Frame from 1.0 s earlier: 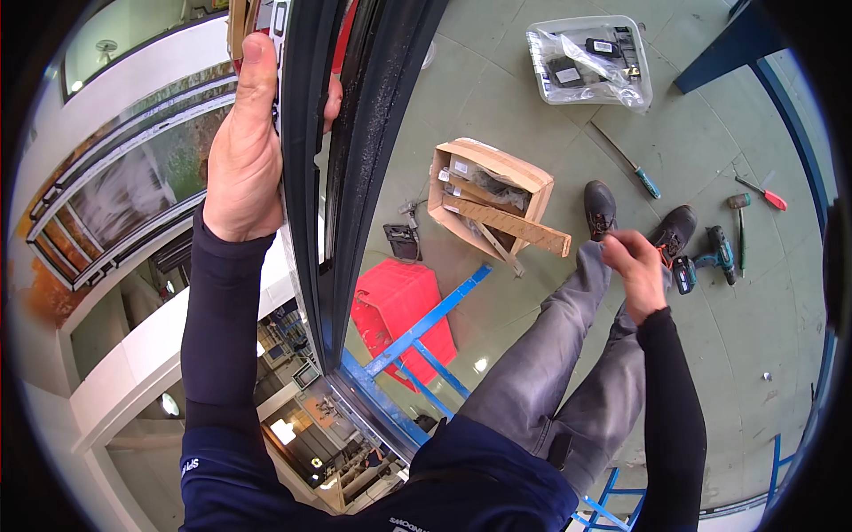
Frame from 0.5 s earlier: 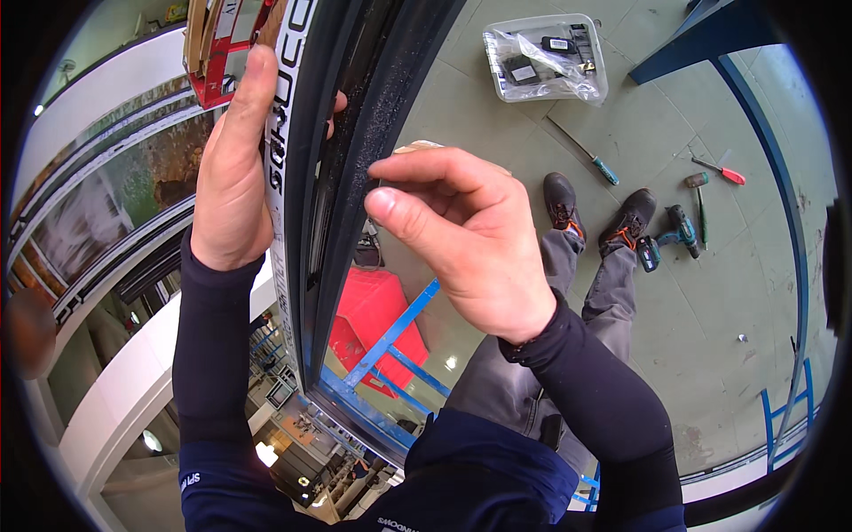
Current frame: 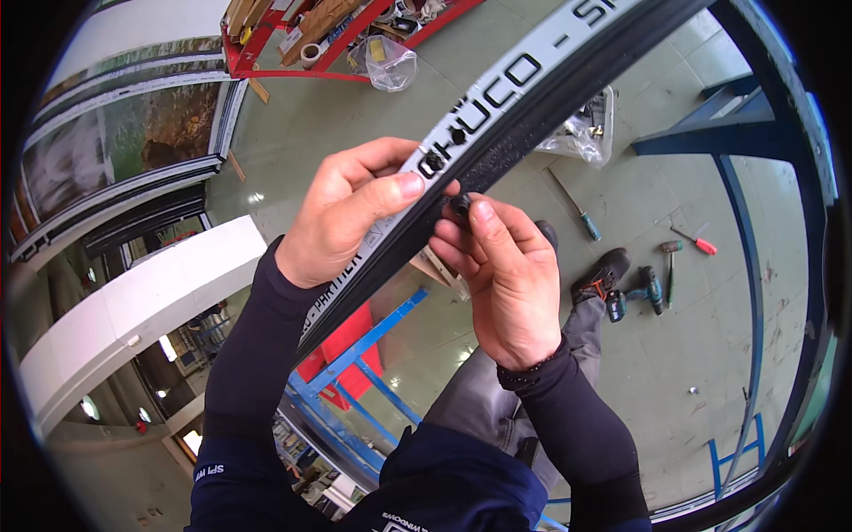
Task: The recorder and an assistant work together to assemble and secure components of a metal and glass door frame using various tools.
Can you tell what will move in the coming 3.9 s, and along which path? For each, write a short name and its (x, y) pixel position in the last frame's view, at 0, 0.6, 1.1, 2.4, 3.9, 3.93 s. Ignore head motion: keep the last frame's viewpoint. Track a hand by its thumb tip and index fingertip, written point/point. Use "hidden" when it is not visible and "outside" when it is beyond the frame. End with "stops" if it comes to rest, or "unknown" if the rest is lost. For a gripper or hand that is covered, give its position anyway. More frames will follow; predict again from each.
left hand: (413, 175)/(443, 159) (412, 165)/(444, 165) (415, 153)/(449, 168) (434, 169)/(444, 161) (434, 182)/(403, 143) (430, 187)/(399, 151)
right hand: (488, 208)/(464, 201) (475, 202)/(463, 185) (475, 194)/(461, 182) (496, 204)/(465, 204) (504, 103)/(466, 66) (502, 100)/(465, 62)

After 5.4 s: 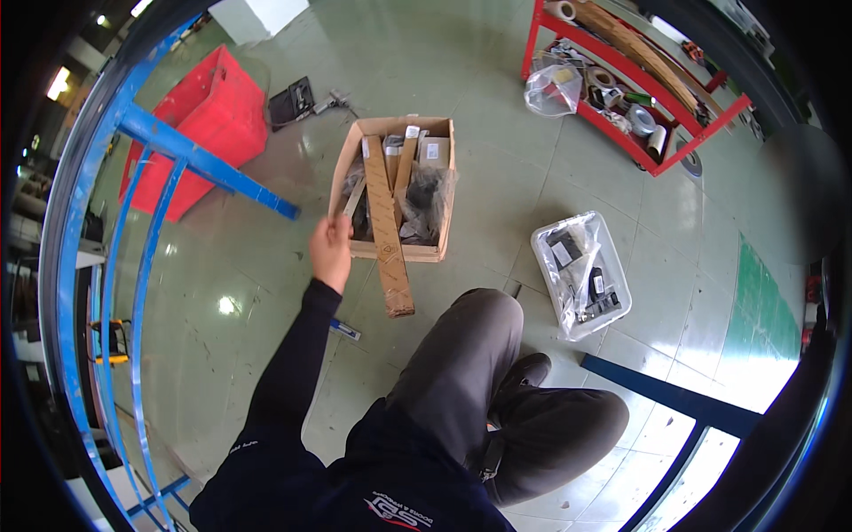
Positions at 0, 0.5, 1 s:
long beige flat strip: (353, 202) (346, 221) (358, 259)
left hand: (351, 225)/(348, 229) (350, 250)/(326, 243) (353, 281)/(360, 284)

